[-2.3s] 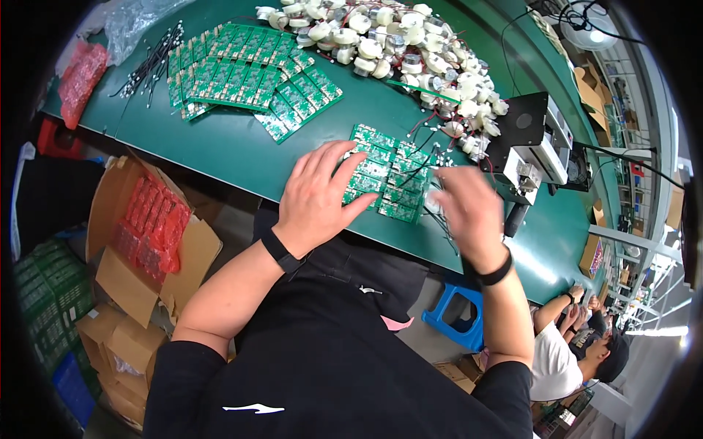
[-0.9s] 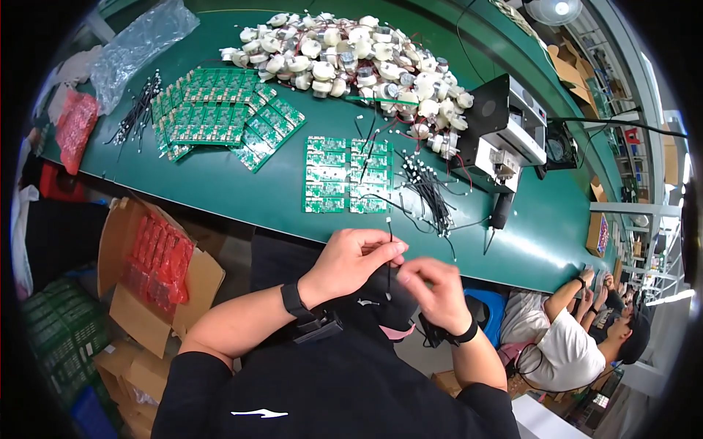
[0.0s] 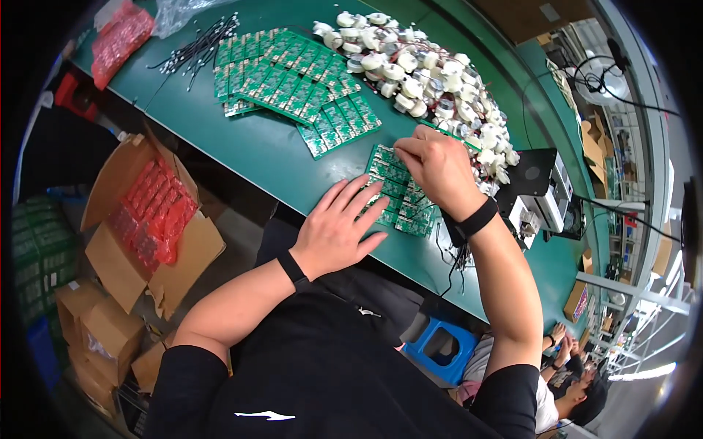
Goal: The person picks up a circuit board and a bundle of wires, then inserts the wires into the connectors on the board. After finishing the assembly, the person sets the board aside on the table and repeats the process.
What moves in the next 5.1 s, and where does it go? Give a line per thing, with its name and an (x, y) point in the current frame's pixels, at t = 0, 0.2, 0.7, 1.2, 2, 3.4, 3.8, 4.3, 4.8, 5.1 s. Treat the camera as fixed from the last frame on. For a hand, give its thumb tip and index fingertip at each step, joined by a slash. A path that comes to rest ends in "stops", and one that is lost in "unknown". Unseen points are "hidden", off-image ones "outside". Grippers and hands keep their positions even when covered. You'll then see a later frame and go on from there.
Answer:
black wire with white connectors: (415, 179) (411, 179) (409, 175) hidden hidden (409, 198) (400, 185) (400, 188) (405, 176) (409, 169)
right hand: (402, 151)/(402, 145) (398, 151)/(401, 147) (397, 150)/(406, 148) (402, 151)/(408, 148) (418, 138)/(420, 129) (409, 184)/(406, 177) (402, 169)/(404, 163) (401, 172)/(405, 166) (405, 172)/(407, 165) (516, 181)/(523, 169)

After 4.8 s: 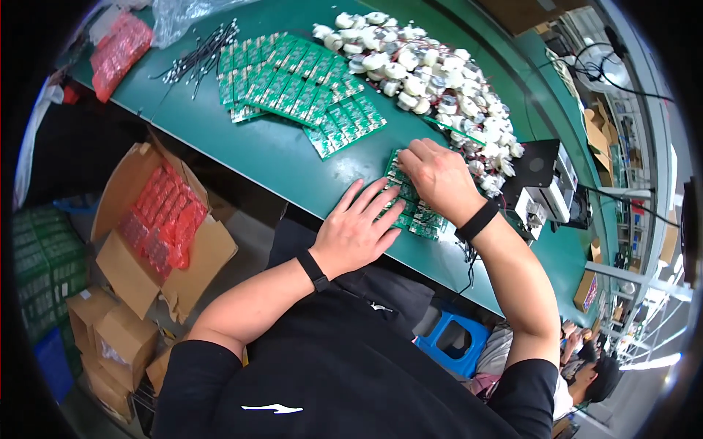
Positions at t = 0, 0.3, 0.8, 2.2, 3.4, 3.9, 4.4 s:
black wire with white connectors: hidden hidden hidden (461, 252) hidden (413, 188) hidden
left hand: (395, 232)/(402, 205) (387, 230)/(394, 204) (388, 230)/(395, 203) (400, 234)/(410, 237) (387, 237)/(390, 203) (390, 229)/(391, 209) (392, 228)/(394, 209)
right hand: (410, 167)/(412, 161) (520, 173)/(526, 161) (479, 208)/(481, 202) (499, 262)/(498, 251) (411, 179)/(408, 172) (397, 181)/(395, 176) (403, 183)/(405, 180)

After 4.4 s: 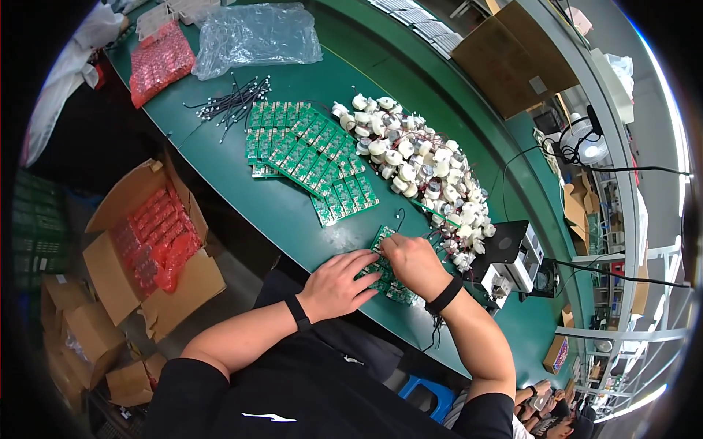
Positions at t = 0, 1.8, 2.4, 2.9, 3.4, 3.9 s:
black wire with white connectors: hidden (427, 311) (445, 296) (421, 311) (401, 328) (393, 270)
left hand: (373, 292)/(377, 276) (363, 286)/(373, 276) (409, 318)/(415, 314) (389, 330)/(395, 321) (373, 336)/(379, 321) (359, 291)/(363, 274)
right hand: (387, 255)/(388, 252) (426, 313)/(430, 310) (471, 288)/(465, 285) (457, 294)/(448, 291) (424, 296)/(420, 292) (384, 269)/(386, 266)

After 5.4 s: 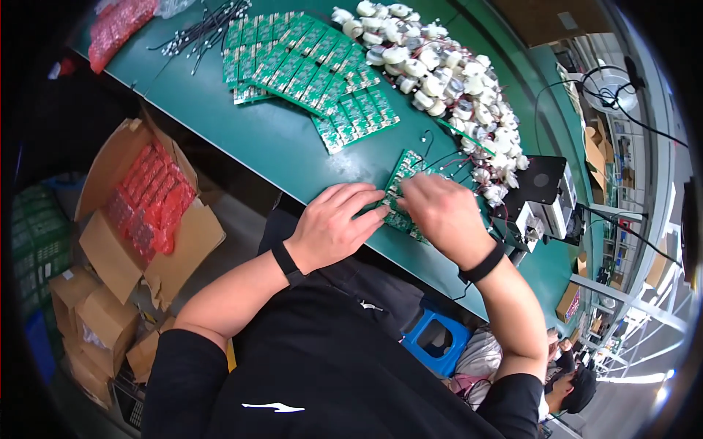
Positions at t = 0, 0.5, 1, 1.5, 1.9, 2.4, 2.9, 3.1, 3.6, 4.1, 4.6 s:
black wire with white connectors: hidden (476, 265) (477, 259) (464, 268) (438, 246) (440, 277) (416, 218) (418, 222) (416, 232) (409, 235) (403, 222)
left hand: (378, 221)/(384, 209) (365, 215)/(373, 206) (363, 229)/(371, 213) (426, 288)/(435, 270) (418, 271)/(418, 264) (394, 279)/(389, 267) (385, 225)/(387, 196) (384, 224)/(387, 196) (384, 226)/(388, 197) (384, 227)/(385, 199) (365, 223)/(366, 200)
right hand: (422, 201)/(420, 187) (491, 259)/(494, 254) (474, 276)/(478, 273) (473, 245)/(473, 223) (465, 252)/(465, 229) (404, 276)/(406, 269) (395, 209)/(397, 203) (397, 210)/(398, 203) (399, 213)/(397, 205) (396, 217)/(393, 206) (422, 244)/(436, 227)

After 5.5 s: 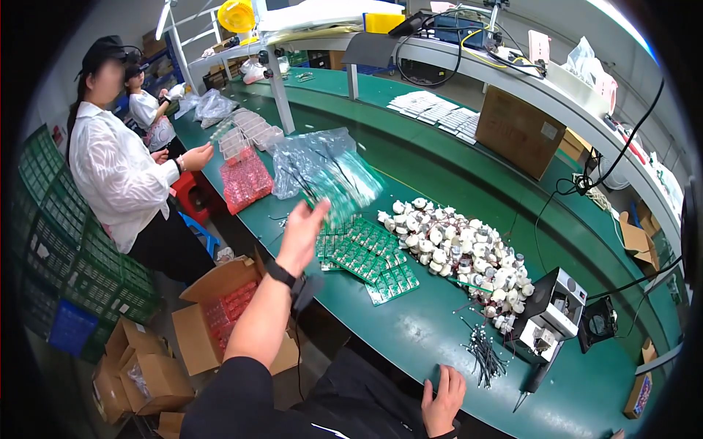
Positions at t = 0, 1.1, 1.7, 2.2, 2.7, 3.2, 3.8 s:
green circuit board panel: (341, 189) (315, 180) stops
green circuit board panel: hidden (352, 258) (421, 335) (427, 342) (433, 346) stops
black wire with white connectors: hidden hidden hidden (500, 335) (470, 344) (454, 345) (458, 321)
left hand: (331, 212)/(325, 206) (343, 259)/(336, 239) (412, 332)/(408, 298) (407, 360)/(416, 320) (438, 356)/(441, 334) (443, 356)/(445, 348) (422, 360)/(429, 327)
right hand: (428, 385)/(443, 368) (452, 380)/(464, 369) (463, 350)/(467, 344) (505, 330)/(502, 330) (470, 343)/(470, 339) (452, 352)/(454, 349) (459, 333)/(462, 330)

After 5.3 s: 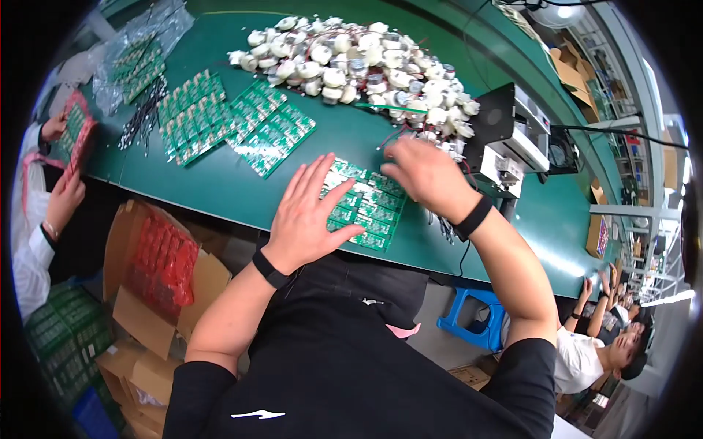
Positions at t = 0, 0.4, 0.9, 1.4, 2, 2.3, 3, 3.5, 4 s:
black wire with white connectors: hidden hidden (435, 211) (395, 187) hidden hidden hidden hidden hidden
left hand: (359, 228)/(354, 181) (356, 226)/(349, 178) (366, 228)/(358, 182) (372, 226)/(361, 180) (358, 227)/(356, 184) (341, 215)/(340, 172) (334, 214)/(334, 174) (338, 229)/(329, 178) (330, 232)/(321, 177)
right hand: (398, 165)/(402, 155) (428, 205)/(431, 198) (428, 183)/(427, 178) (393, 188)/(399, 184) (389, 203)/(389, 194) (360, 189)/(367, 182) (423, 217)/(439, 202) (431, 203)/(433, 202) (445, 198)/(448, 195)

